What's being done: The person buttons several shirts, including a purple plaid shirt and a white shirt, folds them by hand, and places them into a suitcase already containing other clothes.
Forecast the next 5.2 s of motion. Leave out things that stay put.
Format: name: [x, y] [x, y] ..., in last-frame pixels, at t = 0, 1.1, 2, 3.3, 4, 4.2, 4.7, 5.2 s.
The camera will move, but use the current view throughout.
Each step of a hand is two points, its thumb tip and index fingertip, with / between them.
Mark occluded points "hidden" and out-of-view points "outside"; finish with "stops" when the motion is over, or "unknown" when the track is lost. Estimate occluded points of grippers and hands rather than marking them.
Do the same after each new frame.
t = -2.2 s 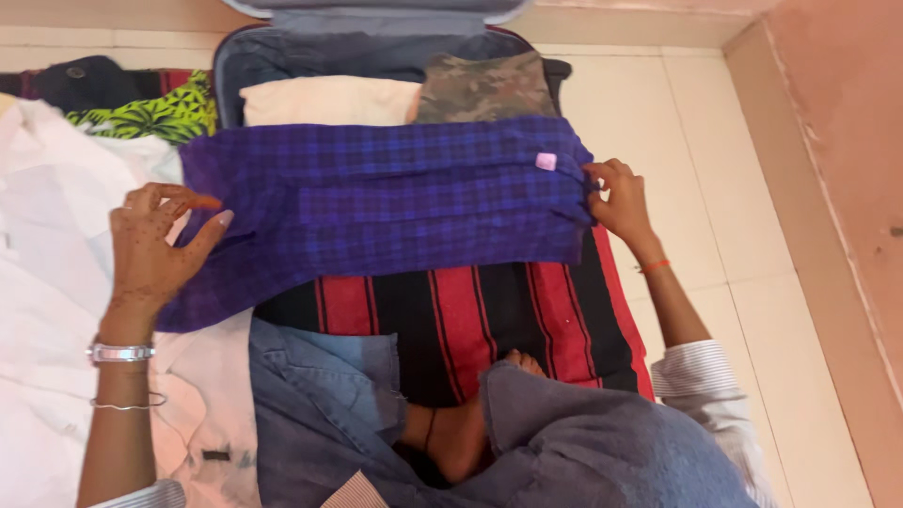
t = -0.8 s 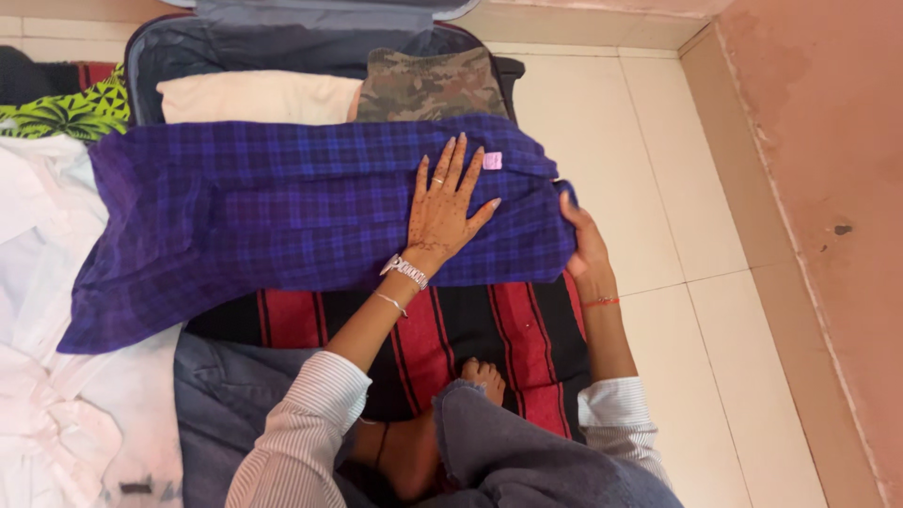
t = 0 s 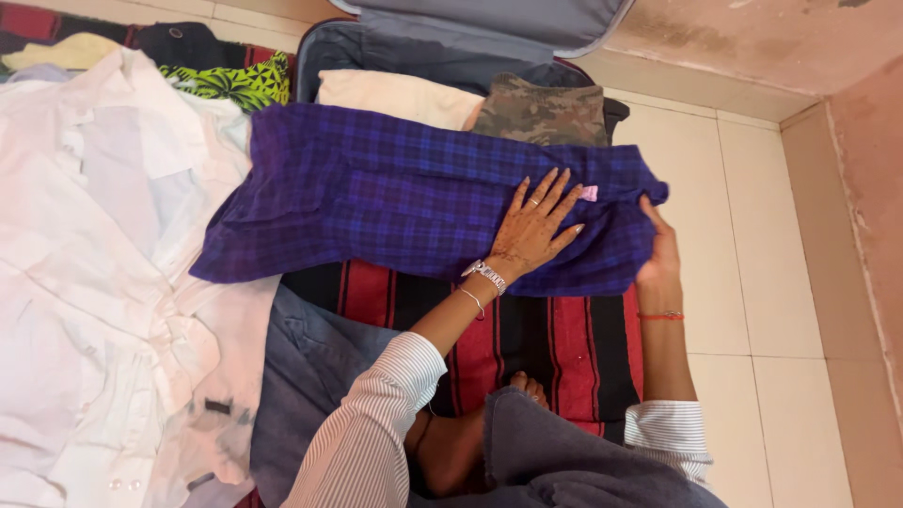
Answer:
purple plaid shirt: [430, 198] [392, 189] [383, 200] [464, 190] [459, 192] [468, 194] stops
left hand: [578, 229]/[578, 185] [513, 215]/[495, 175] [516, 246]/[510, 217] [623, 211]/[617, 193] [557, 273]/[550, 260] [537, 295]/[523, 277] [483, 294]/[475, 277] [351, 211]/[354, 196]
right hand: [644, 198]/[635, 190] [478, 134]/[468, 110] [528, 206]/[528, 170] [630, 177]/[631, 170] [641, 219]/[661, 192] [594, 265]/[635, 224] [561, 267]/[603, 233] [434, 305]/[456, 251]

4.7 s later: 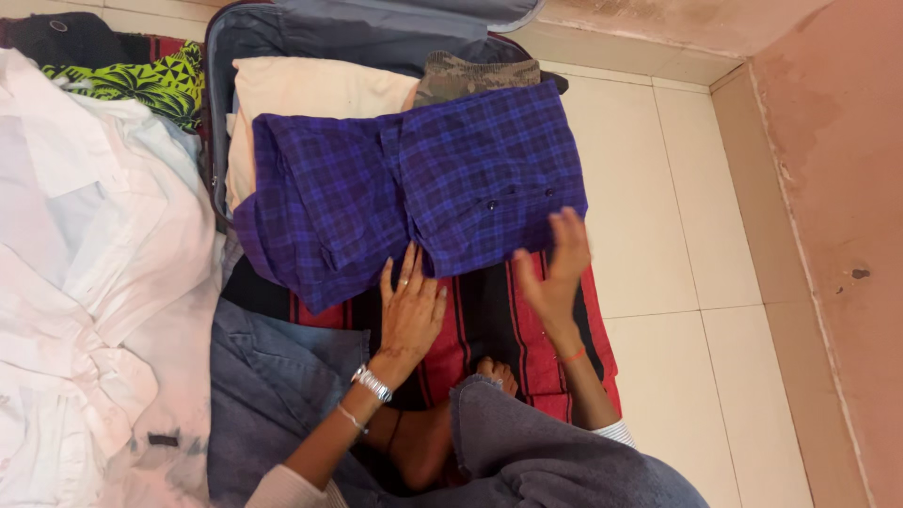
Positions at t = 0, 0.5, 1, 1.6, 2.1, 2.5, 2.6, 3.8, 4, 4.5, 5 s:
purple plaid shirt: [412, 190] [412, 190] [415, 188] [483, 164] [511, 193] [517, 168] [513, 168] [352, 38] [330, 129] [330, 129] [334, 144]
left hand: [442, 287]/[434, 269] [286, 216]/[287, 200] [291, 135]/[266, 102] outside [567, 67]/[567, 50] [486, 52]/[472, 66] [471, 72]/[456, 90] outside/[210, 25] [253, 142]/[223, 164] [264, 153]/[225, 149] [323, 130]/[298, 90]
right hand: [518, 252]/[556, 214] [394, 303]/[410, 245] [348, 290]/[330, 274] [544, 248]/[556, 215] [588, 249]/[581, 234] [526, 250]/[511, 252] [507, 255]/[499, 247] [480, 95]/[476, 93] [426, 179]/[427, 166] [427, 190]/[440, 151] [363, 157]/[387, 107]

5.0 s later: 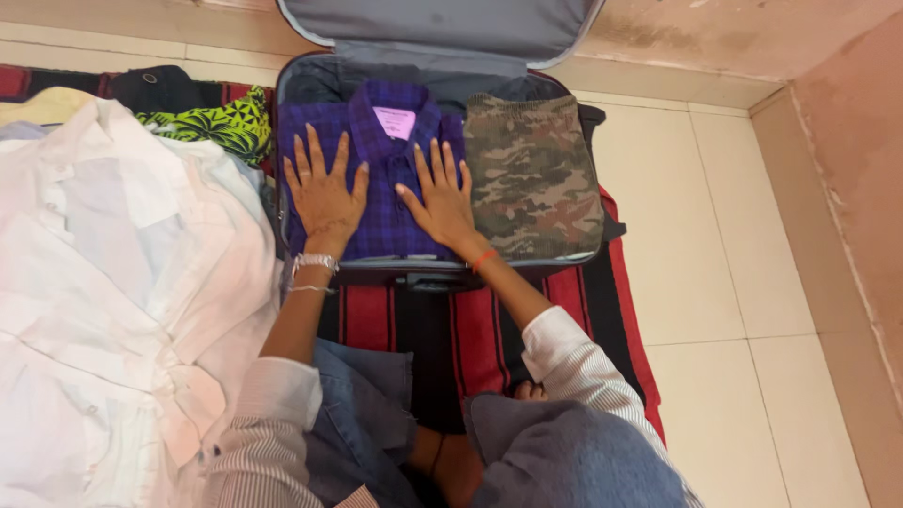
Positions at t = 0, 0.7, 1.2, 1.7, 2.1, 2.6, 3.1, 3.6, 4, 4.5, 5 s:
white button-up shirt: [113, 296] [113, 296] [113, 296] [113, 296] [113, 296] [113, 296] [113, 296] [113, 296] [113, 296] [40, 383] [57, 420]
left hand: [365, 164]/[344, 131] [367, 177]/[341, 136] [410, 181]/[362, 141] [401, 184]/[362, 145] [402, 230]/[379, 200] [486, 428]/[489, 403] [383, 438]/[368, 407] [385, 431]/[373, 413] [411, 404]/[414, 394] [273, 333]/[242, 324] [312, 395]/[310, 380]
right hand: [400, 186]/[422, 142] [402, 200]/[424, 156] [402, 161]/[431, 128] [404, 171]/[425, 137] [415, 224]/[418, 200] [385, 457]/[372, 449] [377, 460]/[358, 427] [383, 457]/[354, 432] [383, 451]/[359, 406] [383, 382]/[373, 356] [389, 348]/[366, 353]

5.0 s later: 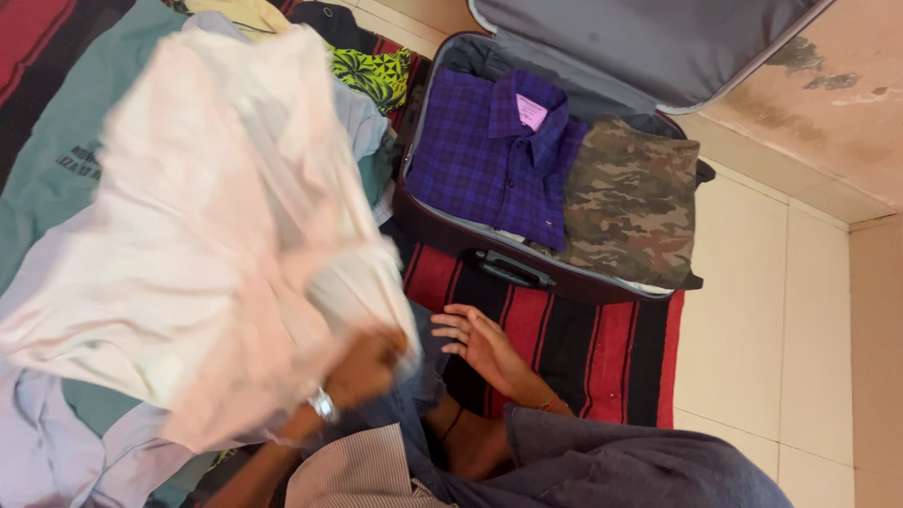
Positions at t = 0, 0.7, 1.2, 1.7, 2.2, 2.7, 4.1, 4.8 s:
white button-up shirt: [226, 240] [364, 367] [462, 350] [574, 179] [536, 196] [536, 202] [528, 222] [531, 222]
left hand: [376, 328]/[377, 314] [401, 264]/[355, 222] [437, 235]/[447, 224] [571, 67]/[568, 30] [559, 322]/[551, 307] [551, 336]/[554, 340] [523, 332]/[529, 330] [529, 333]/[544, 331]
right hand: [473, 311]/[446, 309] [463, 323]/[447, 307] [607, 336]/[611, 314] [753, 154]/[778, 129] [589, 311]/[608, 306] [590, 320]/[598, 311] [567, 326]/[574, 319] [569, 329]/[575, 322]

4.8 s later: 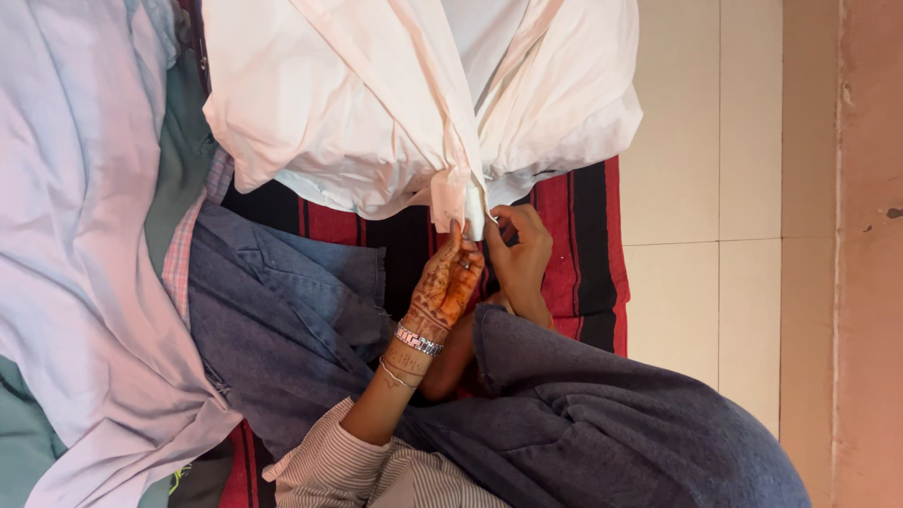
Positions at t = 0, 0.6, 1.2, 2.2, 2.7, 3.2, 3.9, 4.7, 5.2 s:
left hand: [450, 231]/[466, 223] [430, 207]/[419, 194] [471, 223]/[455, 220] [460, 223]/[446, 217] [439, 233]/[435, 228] [441, 232]/[437, 231] [461, 231]/[451, 226] [440, 211]/[436, 216] [441, 223]/[435, 217]
right hand: [489, 220]/[494, 212] [482, 221]/[487, 214] [477, 222]/[478, 214] [470, 226]/[468, 215] [468, 233]/[464, 223] [468, 235]/[464, 222] [473, 224]/[473, 213] [460, 229]/[463, 211] [462, 227]/[459, 226]

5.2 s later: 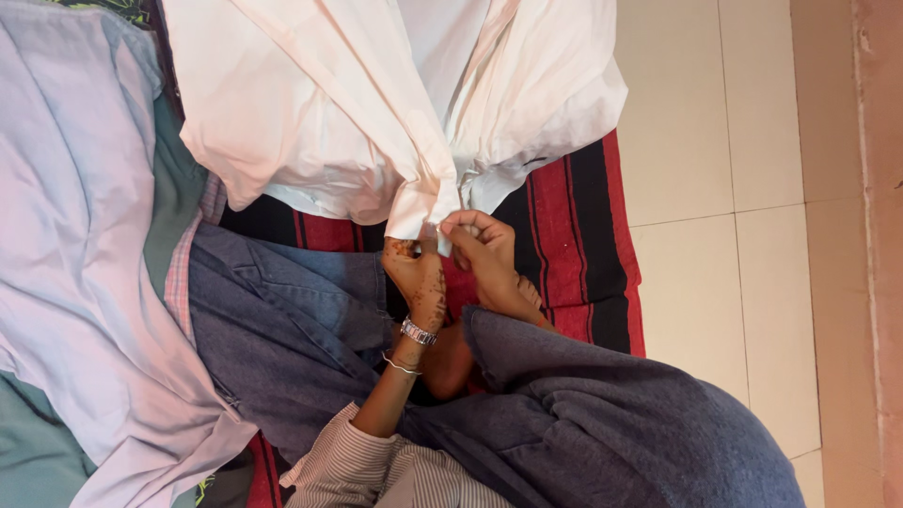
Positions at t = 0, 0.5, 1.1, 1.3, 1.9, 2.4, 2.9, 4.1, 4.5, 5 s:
left hand: [429, 225]/[423, 220] [212, 161]/[171, 155] [426, 225]/[408, 213] [431, 228]/[415, 228] [423, 233]/[403, 220] [441, 238]/[440, 231] [442, 237]/[435, 231] [442, 233]/[440, 216] [440, 230]/[440, 221] [438, 234]/[437, 224]
right hand: [448, 228]/[445, 227] [458, 234]/[455, 225] [460, 213]/[465, 202] [457, 223]/[457, 223] [451, 242]/[450, 226] [455, 232]/[458, 223] [451, 229]/[455, 210] [451, 236]/[455, 227] [447, 239]/[451, 233] [446, 241]/[456, 218]

